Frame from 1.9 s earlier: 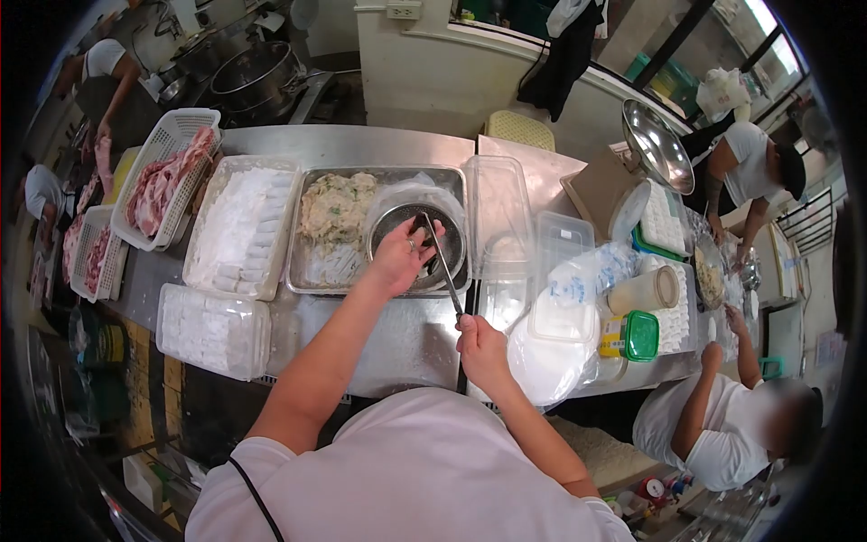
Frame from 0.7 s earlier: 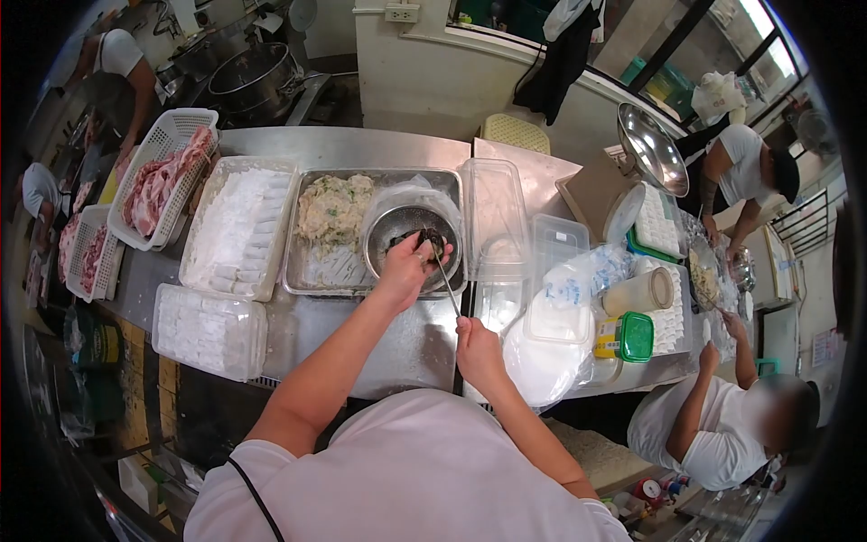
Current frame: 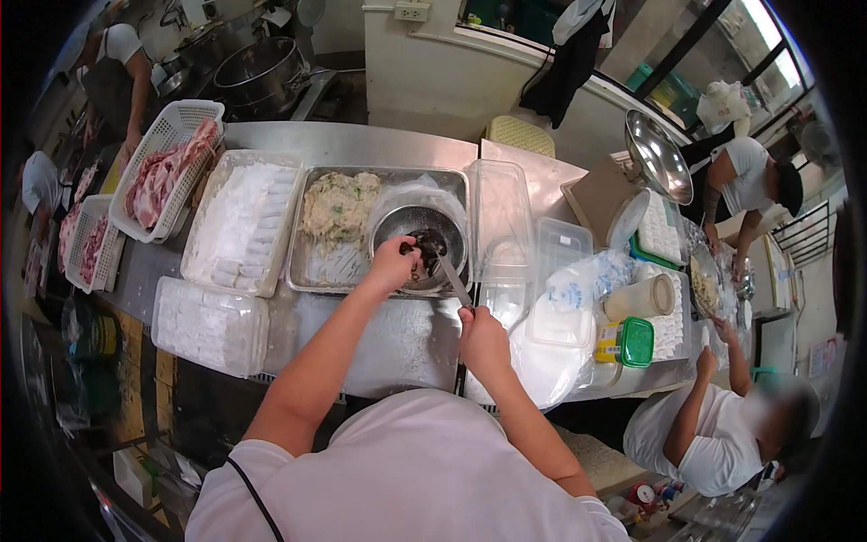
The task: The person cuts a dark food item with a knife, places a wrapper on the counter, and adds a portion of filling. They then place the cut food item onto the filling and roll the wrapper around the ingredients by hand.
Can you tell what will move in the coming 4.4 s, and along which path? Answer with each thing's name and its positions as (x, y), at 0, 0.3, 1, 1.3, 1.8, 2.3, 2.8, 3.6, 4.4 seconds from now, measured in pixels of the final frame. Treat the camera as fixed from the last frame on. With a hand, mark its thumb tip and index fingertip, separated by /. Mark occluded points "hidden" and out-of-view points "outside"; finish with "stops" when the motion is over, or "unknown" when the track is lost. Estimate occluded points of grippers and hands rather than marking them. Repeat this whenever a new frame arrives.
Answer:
wooden-handled kitchen knife: (465, 299) (462, 302) (449, 312) (448, 312) (469, 303) (453, 299) stops
left hand: (417, 249)/(418, 246) (420, 248)/(416, 239) (415, 226)/(430, 234) (418, 231)/(427, 235) (416, 239)/(423, 233) (430, 246)/(437, 230) (423, 238)/(431, 228) (435, 245)/(438, 231) (435, 243)/(439, 232)
right hand: (464, 311)/(472, 322) (471, 313)/(463, 333) (465, 318)/(451, 343) (463, 318)/(449, 343) (480, 314)/(467, 333) (461, 318)/(463, 338) (473, 318)/(466, 335) stops

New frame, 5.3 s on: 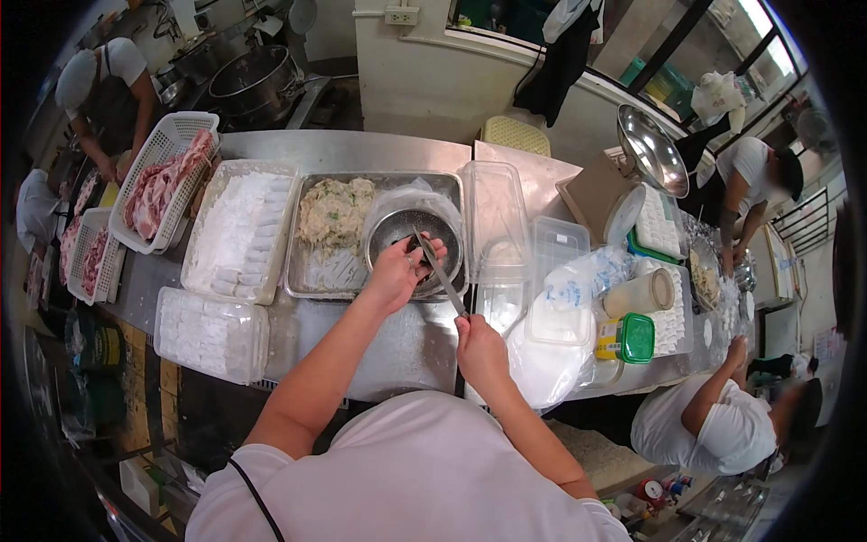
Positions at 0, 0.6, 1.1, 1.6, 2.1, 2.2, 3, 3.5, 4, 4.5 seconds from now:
wooden-handled kitchen knife: (455, 299) (448, 309) (447, 315) (448, 315) (452, 315) (454, 316) (463, 312) (467, 312) (466, 312) (448, 300)
dark century egg piece: (420, 248) (417, 264) (417, 271) (421, 274) (425, 278) (424, 276) (410, 270) hidden hidden hidden
left hand: (423, 248)/(430, 238) (410, 240)/(427, 239) (412, 248)/(429, 241) (425, 253)/(441, 246) (426, 254)/(446, 249) (426, 252)/(445, 248) (420, 251)/(428, 242) (401, 262)/(402, 249) (404, 239)/(405, 235) (412, 242)/(419, 233)
right hand: (460, 319)/(470, 332) (471, 319)/(450, 345) (465, 326)/(454, 351) (468, 326)/(454, 351) (471, 324)/(458, 348) (472, 323)/(459, 348) (482, 321)/(461, 343) (488, 320)/(467, 343) (487, 321)/(467, 345) (459, 318)/(451, 337)

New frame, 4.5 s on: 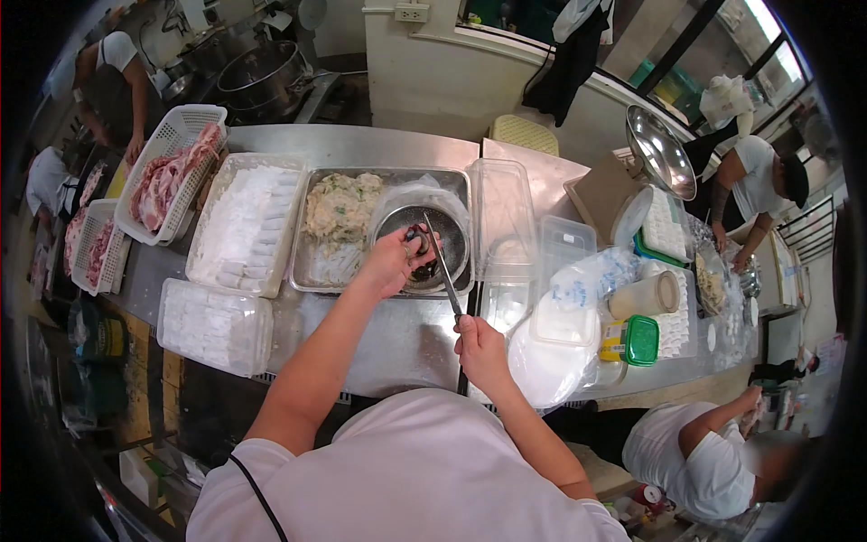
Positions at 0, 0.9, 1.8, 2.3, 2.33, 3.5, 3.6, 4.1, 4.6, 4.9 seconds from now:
wooden-handled kitchen knife: (454, 297) (455, 296) (459, 303) (460, 297) (458, 297) (468, 291) (467, 293) (462, 309) (467, 309) (477, 307)
dark century egg piece: (416, 238) (436, 250) (429, 256) (433, 251) (433, 251) (434, 250) (432, 252) (438, 272) (434, 268) (419, 243)
left hand: (419, 238)/(426, 229) (430, 240)/(442, 235) (433, 243)/(440, 239) (431, 238)/(439, 236) (432, 238)/(439, 236) (427, 239)/(434, 238) (425, 239)/(433, 238) (439, 250)/(445, 251) (437, 248)/(444, 242) (419, 252)/(422, 240)
right hand: (465, 315)/(456, 334) (464, 314)/(465, 330) (476, 316)/(457, 339) (470, 319)/(463, 337) (469, 319)/(464, 337) (471, 310)/(477, 320) (475, 308)/(464, 326) (480, 319)/(465, 341) (486, 319)/(471, 340) (497, 318)/(479, 340)

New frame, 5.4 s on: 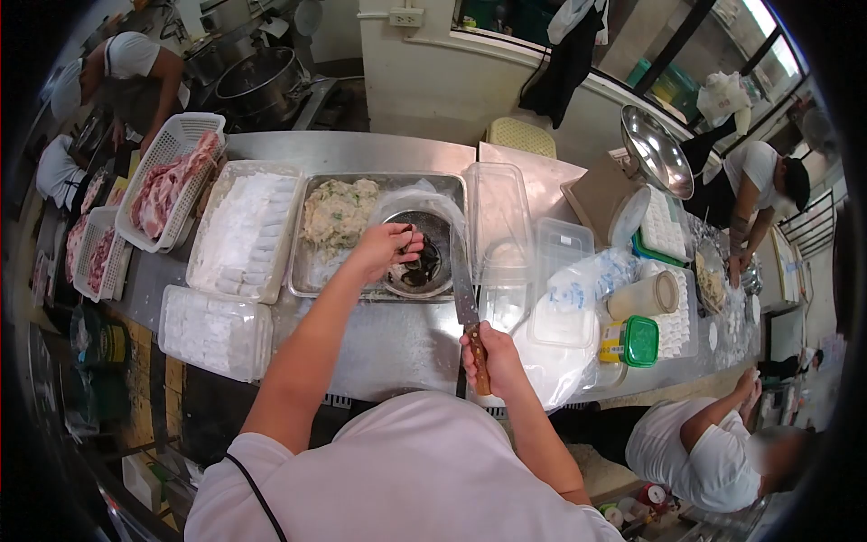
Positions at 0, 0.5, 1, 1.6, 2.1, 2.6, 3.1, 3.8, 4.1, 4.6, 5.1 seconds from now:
wooden-handled kitchen knife: (466, 309) (450, 296) (452, 298) (458, 297) (454, 305) (460, 309) (480, 308) (480, 311) (476, 309) (456, 303) (462, 303)
dark century egg piece: (405, 240) (423, 249) (429, 251) (432, 257) (430, 264) (432, 268) hidden hidden hidden hidden hidden
left hand: (410, 233)/(416, 231) (426, 237)/(435, 230) (430, 239)/(439, 232) (426, 242)/(439, 238) (423, 240)/(437, 242) (431, 247)/(441, 243) (418, 260)/(413, 257) (435, 299)/(433, 286) (425, 270)/(434, 262) (420, 252)/(427, 239) (402, 241)/(417, 249)
right hand: (484, 320)/(463, 342) (461, 316)/(455, 333) (462, 318)/(457, 335) (461, 318)/(469, 328) (478, 314)/(455, 340) (478, 318)/(461, 340) (502, 320)/(478, 340) (500, 324)/(478, 344) (494, 321)/(473, 343) (466, 322)/(458, 340) (473, 323)/(463, 341)

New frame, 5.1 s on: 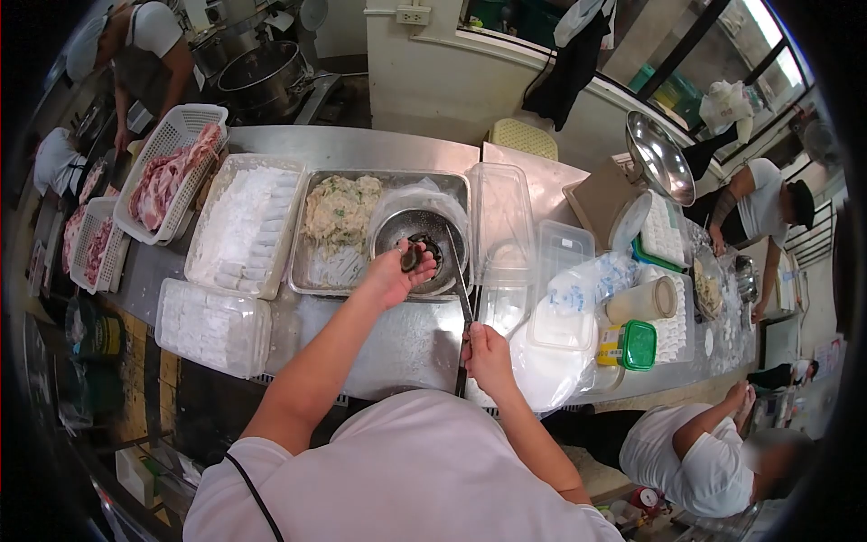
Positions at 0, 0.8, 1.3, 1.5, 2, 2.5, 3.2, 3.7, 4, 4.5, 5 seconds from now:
wooden-handled kitchen knife: (465, 304) (466, 304) (466, 305) (460, 306) (450, 306) (450, 309) (452, 304) (456, 310) (449, 314) (464, 310) (473, 312)
dark century egg piece: hidden hidden (404, 245) (408, 248) (413, 259) (421, 255) (424, 255) (417, 266) (421, 271) (418, 272) (411, 256)
left hand: (406, 240)/(420, 249) (422, 257)/(411, 259) (410, 250)/(403, 238) (410, 242)/(409, 236) (410, 249)/(418, 249) (422, 259)/(431, 247) (428, 259)/(437, 249) (417, 252)/(428, 245) (428, 253)/(436, 248) (424, 252)/(433, 251) (417, 267)/(411, 257)

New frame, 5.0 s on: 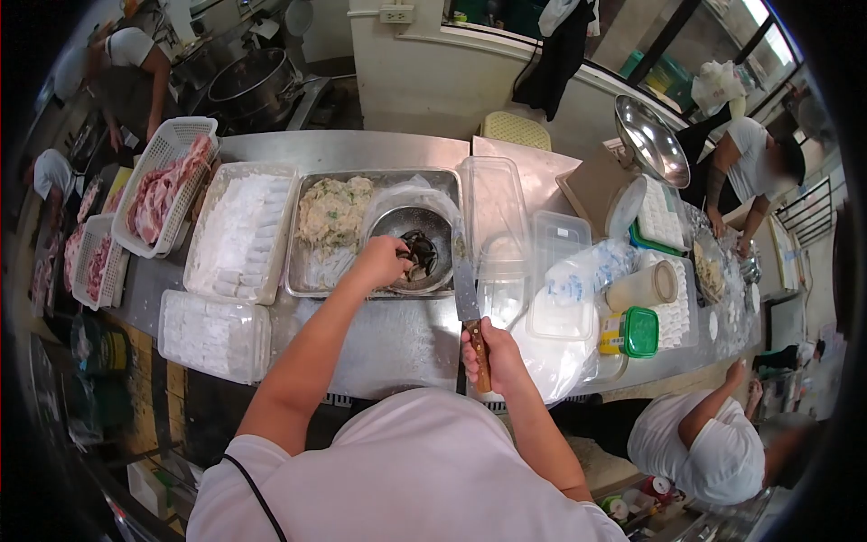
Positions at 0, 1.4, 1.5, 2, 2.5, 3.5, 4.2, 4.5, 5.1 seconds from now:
wooden-handled kitchen knife: (467, 306) (447, 297) (448, 295) (449, 296) (452, 302) (445, 293) (445, 289) (447, 301) (442, 305)
dark century egg piece: hidden (422, 247) (423, 248) (410, 256) (417, 260) (421, 257) (402, 261) (406, 261) (417, 266)
left hand: (410, 264)/(404, 255) (419, 243)/(431, 232) (421, 244)/(432, 234) (410, 239)/(421, 235) (416, 241)/(424, 236) (416, 237)/(428, 236) (405, 249)/(410, 248) (407, 233)/(420, 238) (416, 241)/(430, 239)
right hand: (486, 316)/(466, 339) (459, 315)/(457, 332) (458, 314)/(458, 331) (464, 313)/(455, 334) (469, 315)/(450, 337) (458, 315)/(457, 331) (453, 306)/(457, 320) (468, 309)/(451, 335) (462, 315)/(448, 340)

